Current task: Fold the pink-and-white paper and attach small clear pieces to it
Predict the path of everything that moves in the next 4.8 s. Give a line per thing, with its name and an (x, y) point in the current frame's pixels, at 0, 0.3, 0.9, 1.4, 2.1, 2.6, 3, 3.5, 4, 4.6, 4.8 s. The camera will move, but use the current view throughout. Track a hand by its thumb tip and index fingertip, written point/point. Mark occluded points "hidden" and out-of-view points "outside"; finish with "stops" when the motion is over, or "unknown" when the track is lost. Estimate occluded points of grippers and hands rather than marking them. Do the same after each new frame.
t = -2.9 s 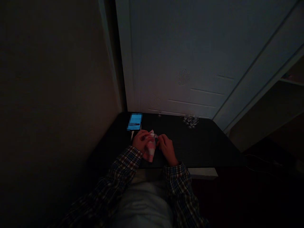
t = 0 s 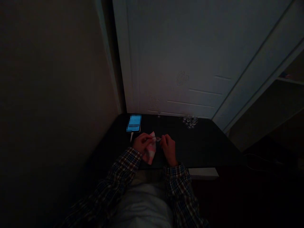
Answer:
right hand: (163, 136)/(162, 142) (165, 137)/(162, 143) (169, 137)/(165, 141) (167, 137)/(164, 140) (163, 137)/(161, 140) (161, 138)/(160, 141) (161, 138)/(160, 141) (160, 139)/(158, 141) (156, 142)/(157, 141) (160, 139)/(158, 141) (162, 138)/(158, 140)

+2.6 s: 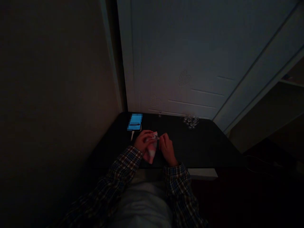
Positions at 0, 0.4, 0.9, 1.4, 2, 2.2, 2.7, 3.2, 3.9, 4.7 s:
right hand: (162, 137)/(160, 140) (162, 137)/(160, 140) (160, 139)/(159, 140) (157, 141)/(157, 140) (160, 138)/(158, 141) (163, 137)/(159, 139) (160, 139)/(161, 133) (162, 137)/(160, 140) (161, 138)/(159, 140) (159, 139)/(159, 142)

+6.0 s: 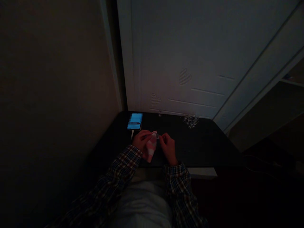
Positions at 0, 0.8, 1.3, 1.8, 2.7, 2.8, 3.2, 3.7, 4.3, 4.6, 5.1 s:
right hand: (161, 137)/(161, 141) (161, 137)/(161, 140) (164, 136)/(163, 139) (163, 136)/(162, 140) (163, 136)/(163, 140) (163, 136)/(163, 140) (164, 136)/(163, 140) (163, 137)/(162, 140) (164, 136)/(160, 139) (165, 135)/(162, 137) (163, 136)/(163, 133)

